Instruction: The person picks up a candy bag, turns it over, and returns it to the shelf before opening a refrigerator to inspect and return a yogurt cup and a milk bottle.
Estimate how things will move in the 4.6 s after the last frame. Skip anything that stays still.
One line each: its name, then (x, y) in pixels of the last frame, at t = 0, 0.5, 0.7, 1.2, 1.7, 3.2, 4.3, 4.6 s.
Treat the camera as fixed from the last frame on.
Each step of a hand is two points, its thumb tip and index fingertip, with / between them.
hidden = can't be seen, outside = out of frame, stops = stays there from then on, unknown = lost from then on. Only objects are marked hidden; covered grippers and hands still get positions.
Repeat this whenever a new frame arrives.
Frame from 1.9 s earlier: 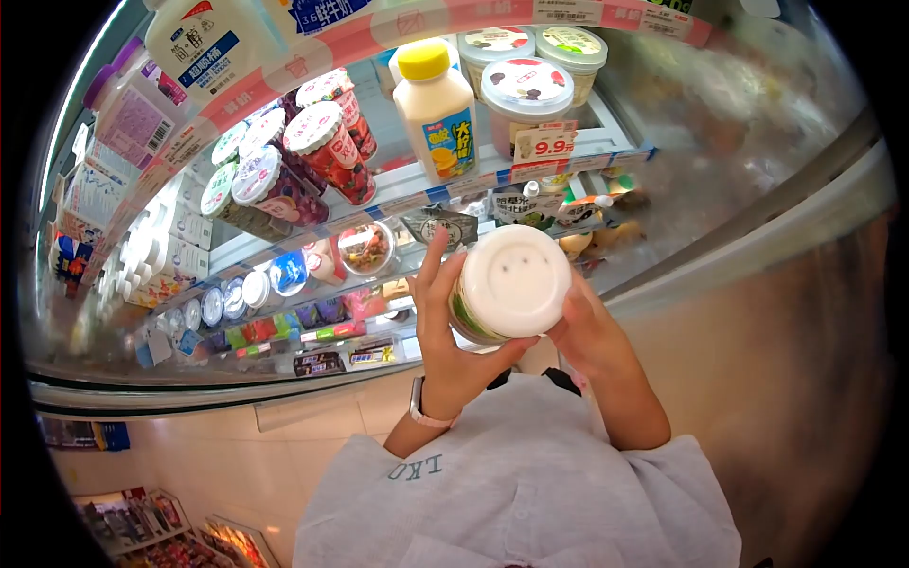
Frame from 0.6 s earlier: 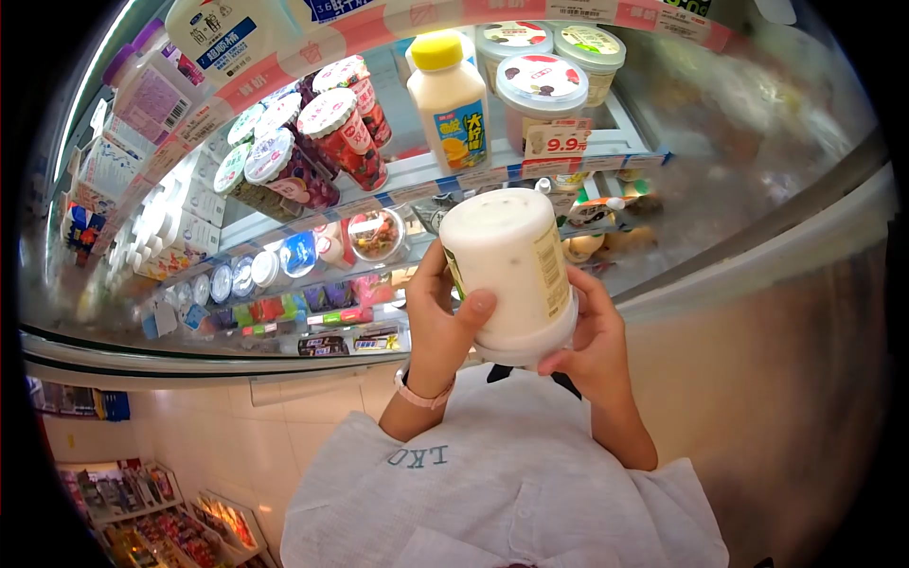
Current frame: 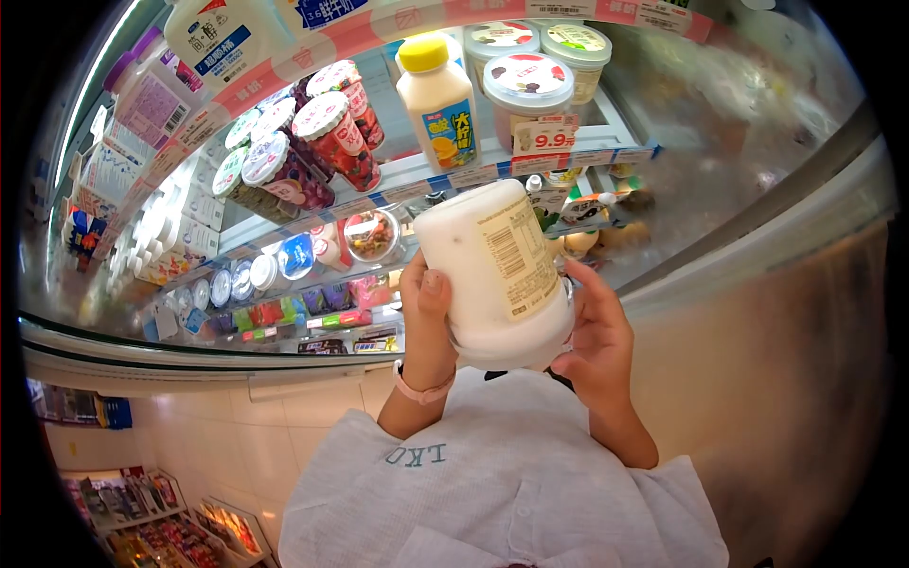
white yogurt tub with green grape label: (494, 274) (495, 281) (496, 281) (514, 292) (540, 296) (556, 324) (559, 334) (575, 335)
left hand: (433, 272)/(463, 235) (420, 268)/(466, 244) (423, 269)/(470, 244) (462, 306)/(479, 246) (476, 293)/(502, 238) (542, 420)/(480, 237) (535, 342)/(480, 359) (551, 403)/(494, 355)
right hand: (543, 377)/(566, 266) (524, 346)/(541, 260) (546, 347)/(543, 267) (609, 323)/(512, 292) (605, 380)/(554, 293) (562, 367)/(645, 347) (670, 330)/(605, 245) (672, 329)/(610, 245)

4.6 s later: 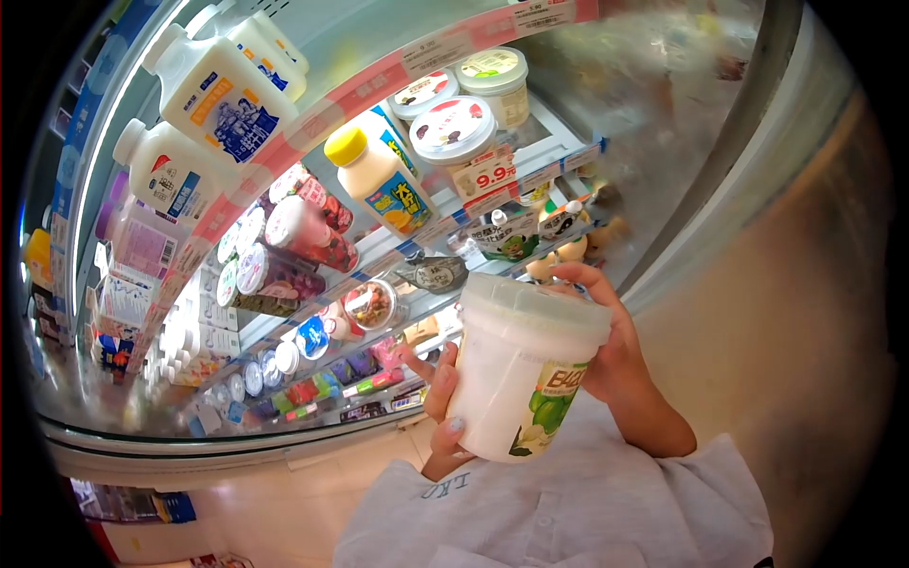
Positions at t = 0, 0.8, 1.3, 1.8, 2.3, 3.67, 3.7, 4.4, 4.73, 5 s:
white yogurt tub with green grape label: (527, 366) (525, 304) (537, 347) (552, 351) (577, 363) (593, 388) (591, 389) (573, 403) (586, 385) (590, 391)
left hand: (526, 429)/(452, 402) (518, 368)/(464, 293) (557, 405)/(493, 322) (531, 397)/(550, 333) (535, 395)/(581, 351) (610, 426)/(531, 381) (609, 427)/(530, 382) (607, 429)/(525, 406) unknown
right hand: (619, 338)/(555, 268) (574, 332)/(597, 268) (563, 439)/(591, 295) (609, 329)/(559, 262) (638, 319)/(572, 268) (643, 328)/(562, 312) (643, 327)/(561, 313) (638, 324)/(575, 329) (627, 318)/(566, 323) (640, 315)/(562, 315)

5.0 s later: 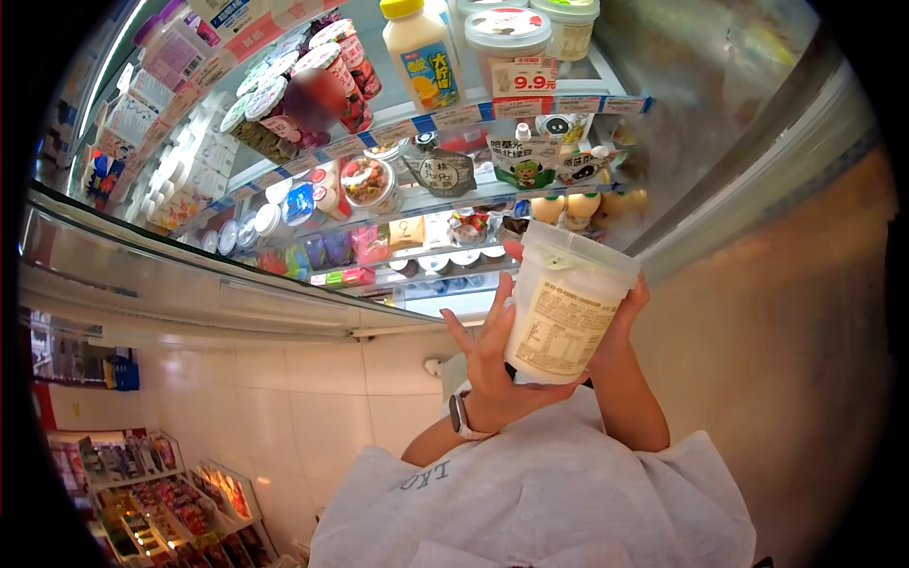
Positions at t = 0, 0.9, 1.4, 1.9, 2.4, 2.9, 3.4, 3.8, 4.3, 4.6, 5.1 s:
white yogurt tub with green grape label: (568, 301) (557, 301) (542, 275) (635, 48) (601, 44) stops
red strawberry yogurt cup: (334, 89) (334, 89) (334, 89) (334, 89) (334, 89) (334, 89) (334, 89) (336, 81) (342, 142) (366, 213) (429, 243)
left hand: (579, 371)/(508, 299) (569, 368)/(494, 303) (544, 331)/(509, 297) (492, 312)/(443, 264) (467, 322)/(443, 284) (429, 321)/(420, 299) (176, 557)/outside (147, 468)/(140, 474) (298, 275)/(248, 245) (372, 233)/(260, 174) (459, 268)/(318, 180)
right hand: (637, 264)/(556, 238) (618, 260)/(550, 239) (566, 273)/(567, 206) (598, 63)/(680, 41) (573, 44)/(630, 27) (578, 51)/(624, 24) (380, 163)/(367, 132) (323, 120)/(348, 62) (309, 151)/(317, 103) (339, 213)/(345, 151) (387, 241)/(418, 183)

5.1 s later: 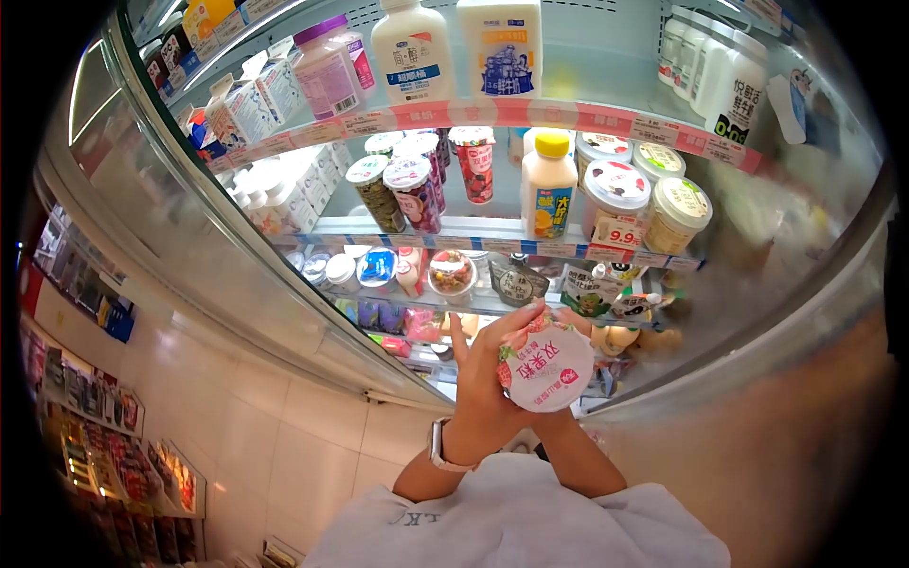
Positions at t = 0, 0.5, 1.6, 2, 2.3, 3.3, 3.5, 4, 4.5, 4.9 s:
red strawberry yogurt cup: (544, 362) (564, 383) (553, 347) (481, 201) (481, 176) (472, 187) stops
purple blueberry yogurt cup: (413, 193) (413, 193) (413, 193) (413, 193) (413, 193) (414, 192) (417, 194) (480, 273) (533, 358) (539, 397)
left hand: (565, 386)/(504, 303) (588, 410)/(553, 334) (560, 402)/(522, 341) (514, 221)/(469, 197) (503, 192)/(465, 168) (442, 210)/(393, 203) (440, 203)/(396, 198) (486, 267)/(447, 234) (562, 353)/(511, 323) (562, 386)/(521, 357)
right hand: (505, 349)/(550, 316) (528, 365)/(579, 333) (529, 377)/(582, 323) (546, 367)/(577, 314) (552, 361)/(566, 321) (501, 327)/(505, 298) (503, 323)/(508, 296) (509, 311)/(544, 244) (508, 411)/(572, 302) (517, 435)/(554, 367)

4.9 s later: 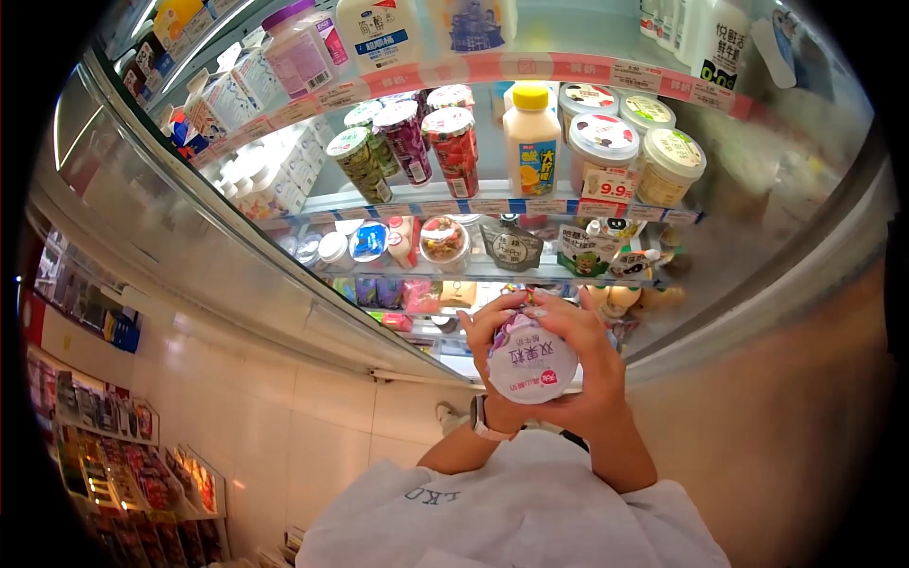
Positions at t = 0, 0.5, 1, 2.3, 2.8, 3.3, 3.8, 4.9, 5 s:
purple blueberry yogurt cup: (531, 356) (526, 361) (382, 165) (406, 157) stops
green fruit yogurt cup: (359, 163) (359, 163) (359, 163) (390, 206) (540, 380) (538, 384) (580, 349) (618, 368) (612, 368)
left hand: (557, 345)/(510, 315) (560, 352)/(503, 321) (415, 165)/(367, 163) (421, 207)/(369, 200) (512, 412)/(556, 339) (494, 371)/(535, 311) (577, 360)/(546, 313) (425, 303)/(404, 284) (427, 320)/(420, 311)
right hand: (510, 399)/(541, 321) (506, 407)/(540, 330) (550, 343)/(577, 287) (541, 303)/(547, 276) (521, 435)/(528, 329) (512, 414)/(546, 340) (536, 395)/(597, 299) (597, 414)/(613, 323) (594, 413)/(607, 325)

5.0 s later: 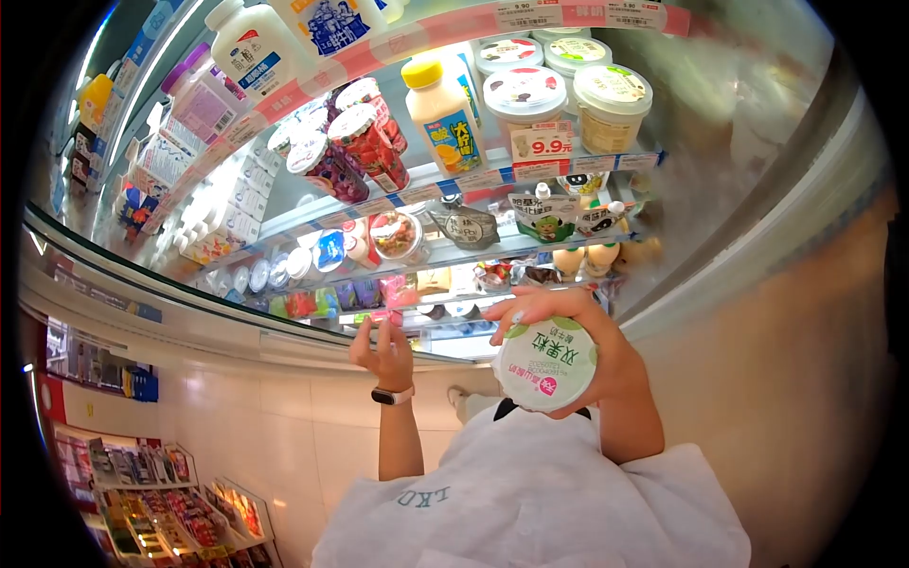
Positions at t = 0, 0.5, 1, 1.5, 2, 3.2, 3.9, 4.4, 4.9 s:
green fruit yogurt cup: (545, 362) (494, 336) (305, 254) (265, 200) (285, 183) (281, 180) (285, 181) (283, 180) (278, 175)
left hand: (383, 323)/(367, 317) (465, 355)/(411, 324) (342, 243)/(328, 228) (291, 193)/(273, 205) (310, 186)/(280, 199) (308, 188)/(279, 200) (310, 194)/(279, 201) (311, 185)/(280, 200) (301, 214)/(276, 221)
right hand: (535, 412)/(520, 318) (493, 395)/(478, 298) (319, 304)/(295, 206) (358, 259)/(346, 227) unknown

